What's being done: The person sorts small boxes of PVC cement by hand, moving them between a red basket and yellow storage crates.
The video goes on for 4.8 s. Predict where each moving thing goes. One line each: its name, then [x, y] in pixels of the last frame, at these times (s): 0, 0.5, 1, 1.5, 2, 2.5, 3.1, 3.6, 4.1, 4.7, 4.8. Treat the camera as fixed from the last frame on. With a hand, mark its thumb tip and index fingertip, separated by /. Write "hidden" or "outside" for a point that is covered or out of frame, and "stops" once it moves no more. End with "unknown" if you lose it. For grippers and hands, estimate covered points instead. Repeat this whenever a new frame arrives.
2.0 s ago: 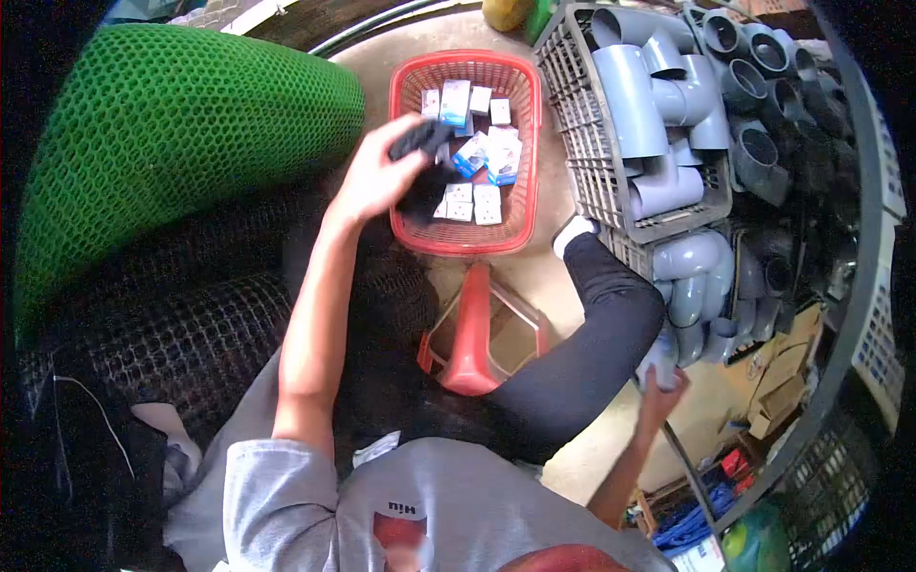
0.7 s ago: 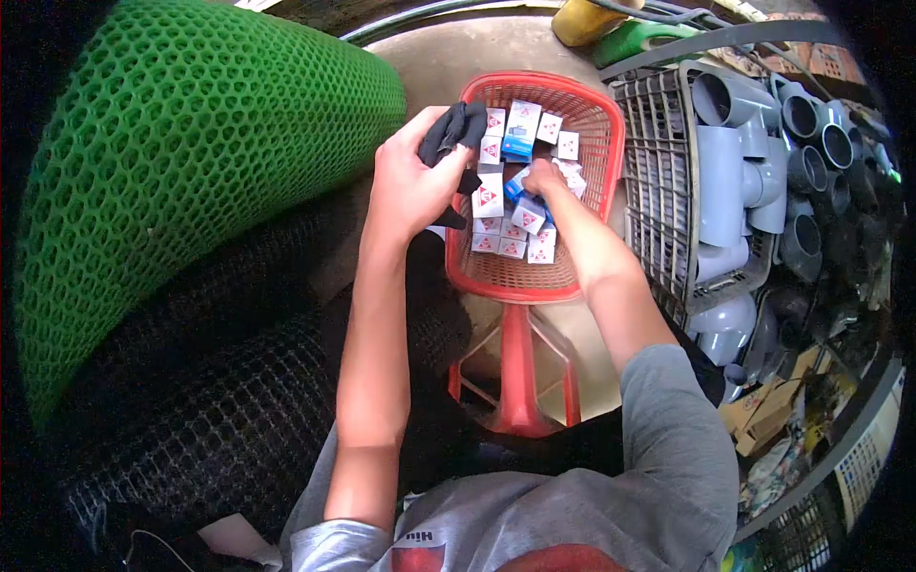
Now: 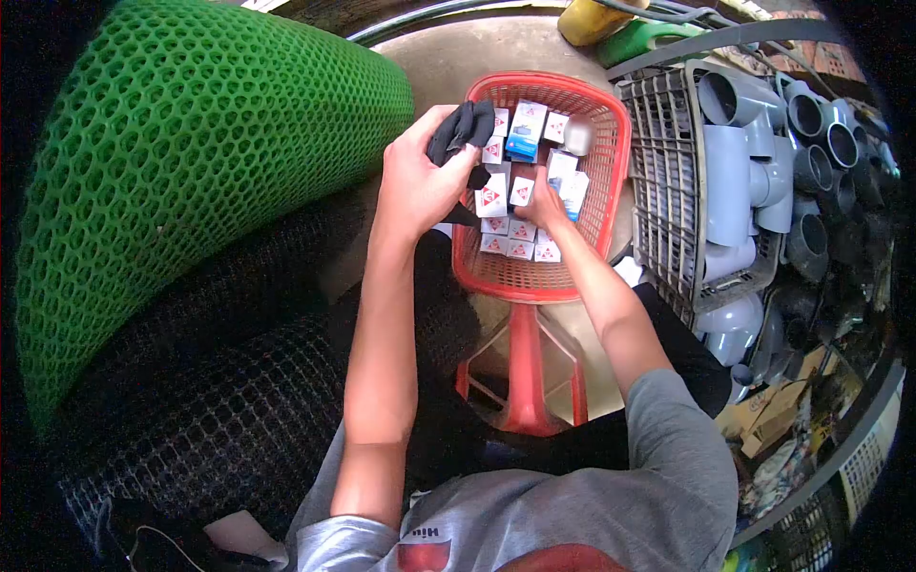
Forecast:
black work glove used as a wiping cloth: [462, 134] [463, 133] [464, 135] [462, 133] [509, 208] [484, 178] stops
small white and blue PVC cement box: hidden [520, 176] [530, 166] [553, 177] [519, 245] [503, 214] stops
small white and blue PVC cement box: hidden hidden hidden hidden hidden [543, 197] [523, 187] stops
small white and blue PVC cement box: [572, 194] [572, 194] [572, 194] [572, 194] [572, 194] [572, 194] [572, 194] [572, 194] [559, 175] [553, 202] [553, 199]
left hand: [473, 140]/[471, 121] [475, 141]/[470, 119] [476, 147]/[471, 119] [476, 144]/[469, 118] [522, 228]/[512, 188] [504, 193]/[484, 163] [500, 191]/[485, 158] [500, 189]/[485, 155] [499, 193]/[483, 155] stops
right hand: [517, 210]/[531, 180] [509, 189]/[532, 178] [508, 171]/[544, 174] [534, 183]/[561, 170] [558, 198]/[543, 195] [531, 202]/[558, 191] [531, 194]/[545, 167] [534, 189]/[539, 169] [549, 189]/[561, 159] [540, 190]/[559, 167] [538, 183]/[566, 162]

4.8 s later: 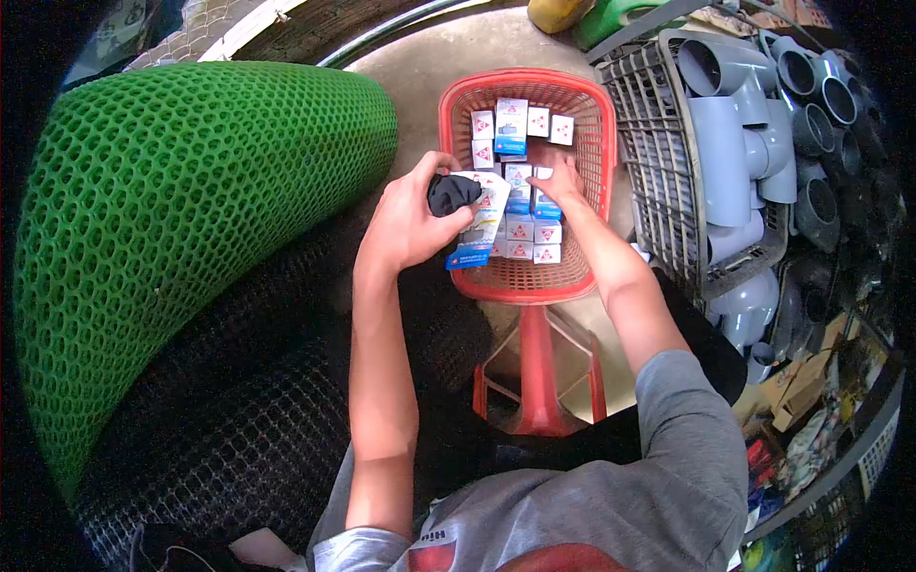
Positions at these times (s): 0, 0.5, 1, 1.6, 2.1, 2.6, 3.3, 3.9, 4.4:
black work glove used as a wiping cloth: [454, 194] [476, 207] [465, 187] [460, 186] [672, 394] [712, 464] [744, 455] [737, 457] [741, 504]
small white and blue PVC cement box: [479, 222] [502, 226] [575, 156] [560, 155] stops
left hand: [469, 211]/[452, 171] [490, 226]/[485, 179] [472, 204]/[469, 158] [471, 205]/[468, 159] [694, 407]/[708, 360] unknown
right hand: [530, 182]/[557, 156] [527, 233]/[526, 182] [563, 166]/[593, 152] [548, 163]/[584, 151] [684, 402]/[691, 341] [701, 478]/[727, 453] [737, 467]/[748, 450] [727, 471]/[744, 449] [739, 508]/[759, 495]

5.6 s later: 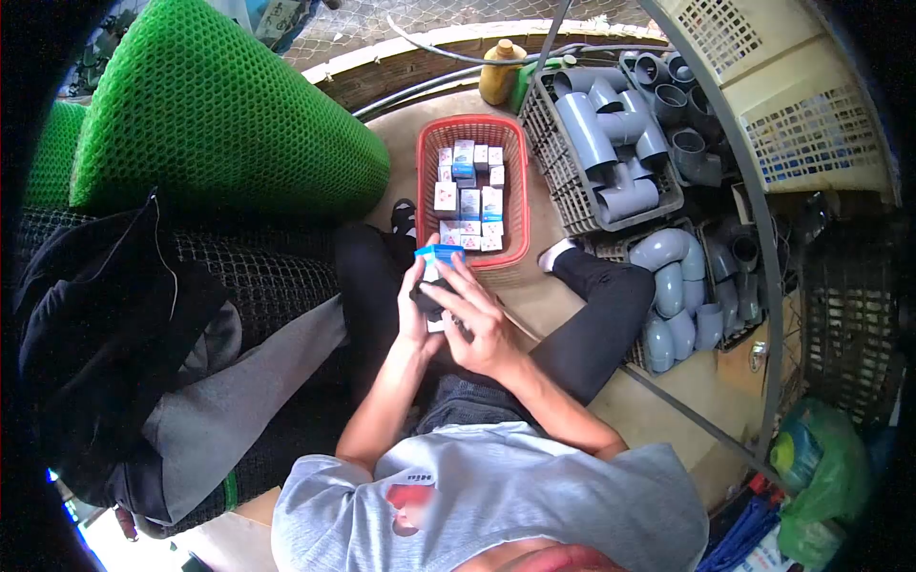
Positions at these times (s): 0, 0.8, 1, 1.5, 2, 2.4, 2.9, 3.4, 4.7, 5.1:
black work glove used as a wiping cloth: [431, 297] [484, 295] [498, 250] [501, 259] [519, 241] [473, 260] [500, 247] [492, 234] [543, 236] [526, 235]
small white and blue PVC cement box: [439, 275] [484, 268] [486, 289] [503, 308] [495, 310] [459, 316] [468, 280] hidden [477, 180] [482, 175]
left hand: [422, 264]/[445, 242] [487, 276]/[472, 225] [496, 314]/[486, 240] [499, 331]/[512, 261] [495, 300]/[485, 248] [436, 286]/[459, 259] [443, 252]/[476, 244] [478, 249]/[487, 224] [476, 164]/[477, 174] [478, 156]/[483, 166]
right hand: [447, 310]/[435, 280] [504, 292]/[509, 252] [515, 265]/[511, 232] [519, 271]/[510, 248] [527, 278]/[509, 258] [491, 284]/[497, 237] [504, 275]/[503, 246] [503, 263]/[507, 226] [547, 236]/[540, 238] [533, 237]/[527, 236]

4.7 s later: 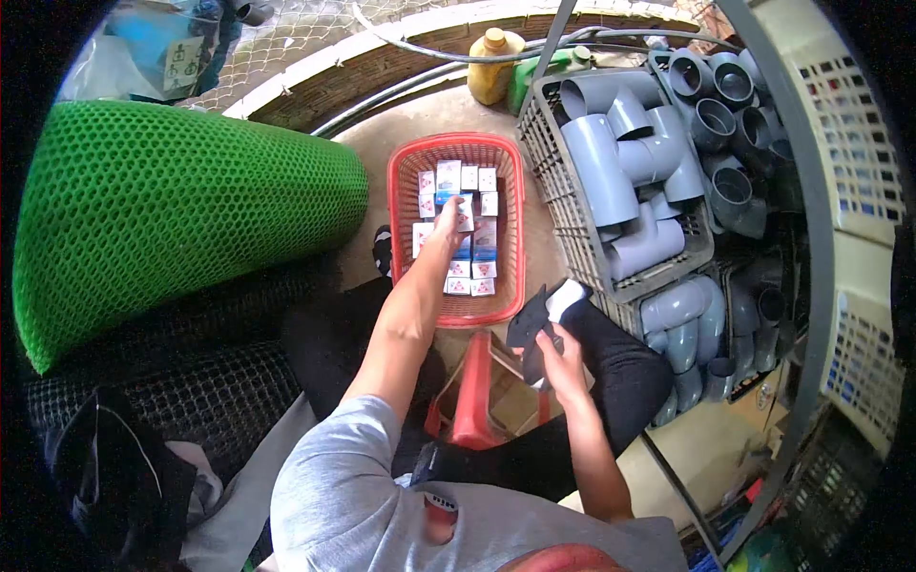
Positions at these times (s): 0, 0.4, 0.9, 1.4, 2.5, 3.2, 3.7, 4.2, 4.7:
black work glove used as a wiping cloth: [532, 332] [512, 328] [513, 330] [517, 327] [341, 390] [343, 374] [335, 370] [334, 409] outside
left hand: [461, 196]/[465, 205] [464, 186]/[471, 194] [462, 182]/[466, 192] [497, 294]/[502, 277] [299, 366]/[306, 360] [303, 351]/[310, 342] [290, 350]/[299, 340] [289, 377]/[311, 372] outside
right hand: [537, 333]/[529, 332] [521, 333]/[513, 328] [520, 333]/[514, 328] [539, 323]/[534, 302] unknown

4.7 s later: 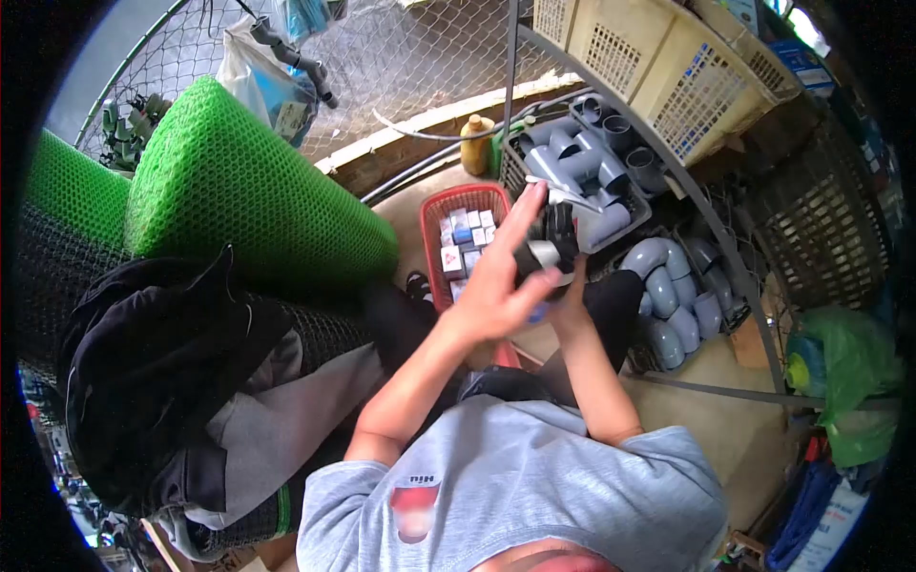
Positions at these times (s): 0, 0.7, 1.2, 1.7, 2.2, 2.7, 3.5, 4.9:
black work glove used as a wiping cloth: [550, 243] [469, 243] [465, 232] [488, 238] [507, 232] [504, 244] [542, 234] [502, 243]
large white and blue PVC cement box: [545, 293] [543, 273] [536, 286] [548, 284] [543, 285] [557, 261] [562, 267] [527, 282]
left hand: [542, 270]/[532, 192] [476, 259]/[478, 223] [468, 247]/[480, 213] [491, 253]/[505, 215] [523, 254]/[523, 229] [529, 254]/[517, 211] [555, 258]/[549, 212] [505, 252]/[508, 233]
right hand: [566, 242]/[539, 223] [551, 287]/[550, 236] [540, 314]/[546, 248] [552, 303]/[557, 243] [587, 255]/[549, 241] [563, 291]/[550, 247] [578, 269]/[585, 219] [549, 270]/[534, 255]

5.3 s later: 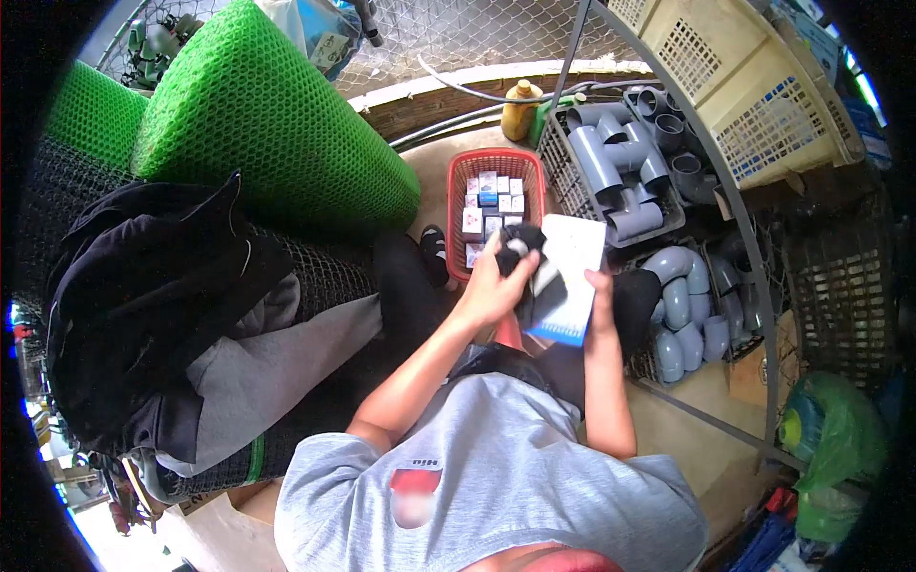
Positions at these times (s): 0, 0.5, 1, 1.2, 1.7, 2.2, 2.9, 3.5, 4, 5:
black work glove used as a wiping cloth: [524, 257] [533, 286] [545, 288] [559, 294] [520, 263] [466, 247] [470, 249] [503, 250] [633, 306] [662, 290]
large white and blue PVC cement box: [565, 279] [574, 282] [601, 249] [609, 226] [594, 214] [508, 200] [482, 222] [496, 223] stops
left hand: [534, 256]/[529, 247] [548, 287]/[548, 269] [550, 271]/[566, 266] [542, 259]/[576, 265] [518, 253]/[527, 248] [467, 246]/[468, 245] [473, 253]/[475, 249] [504, 240]/[508, 247] [771, 88]/[780, 79] [774, 62]/[800, 63]
right hand: [587, 271]/[579, 239] [587, 281]/[593, 254] [610, 256]/[659, 249] [606, 235]/[669, 230] [593, 215]/[636, 203] [499, 213]/[518, 200] [473, 242]/[500, 215] [509, 263]/[503, 264] [656, 301]/[649, 288] [680, 302]/[668, 279]

